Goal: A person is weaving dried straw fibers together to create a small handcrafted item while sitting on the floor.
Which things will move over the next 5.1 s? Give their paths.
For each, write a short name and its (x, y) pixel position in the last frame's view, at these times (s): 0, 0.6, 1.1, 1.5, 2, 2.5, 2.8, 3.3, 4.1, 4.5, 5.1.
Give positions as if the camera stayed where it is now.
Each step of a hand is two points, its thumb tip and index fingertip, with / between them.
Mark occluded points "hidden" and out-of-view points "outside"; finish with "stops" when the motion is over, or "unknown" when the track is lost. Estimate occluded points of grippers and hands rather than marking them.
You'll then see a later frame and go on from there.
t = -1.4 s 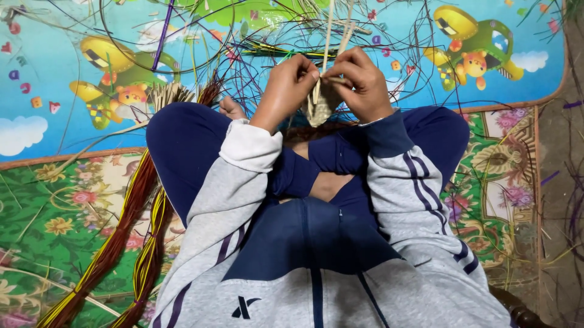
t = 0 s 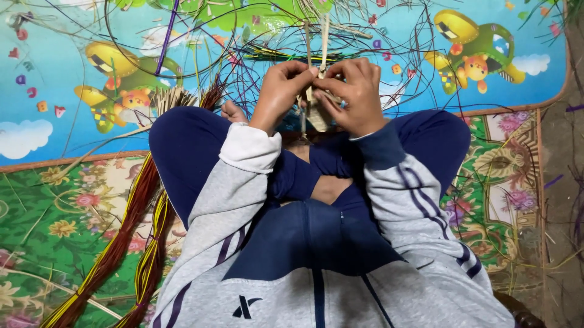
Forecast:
small woven straw piece: (318, 109) (316, 103) (328, 105) (327, 104) (323, 101) (327, 104) (326, 102) stops
left hand: (313, 72)/(314, 77) (314, 75)/(315, 73) (324, 82)/(321, 80) (326, 87)/(322, 83) (323, 83)/(320, 79) (324, 83)/(321, 80) (323, 80)/(320, 78) stops
right hand: (313, 91)/(315, 83) (326, 87)/(321, 78) (353, 51)/(359, 47) (342, 63)/(344, 62) (339, 68)/(344, 69) (340, 65)/(341, 66) (336, 69)/(338, 69) (333, 71)/(336, 72) (336, 65)/(341, 71) (339, 63)/(342, 61) (333, 68)/(338, 66)

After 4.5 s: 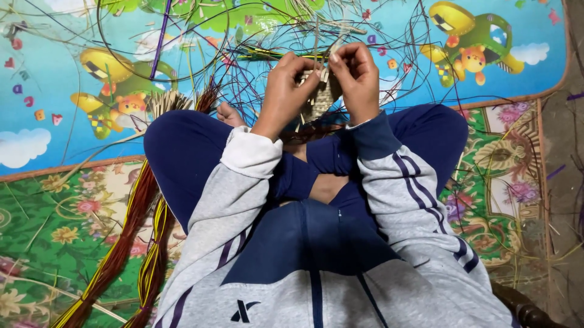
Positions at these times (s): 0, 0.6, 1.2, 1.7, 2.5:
small woven straw piece: (319, 96) (318, 97) (307, 98) (302, 90) (317, 99)
left hand: (318, 74)/(318, 71) (317, 76)/(316, 70) (305, 69)/(304, 65) (302, 62)/(301, 60) (310, 75)/(309, 73)
right hand: (333, 59)/(336, 57) (327, 65)/(332, 62) (314, 82)/(318, 61) (309, 90)/(312, 85) (342, 79)/(342, 69)

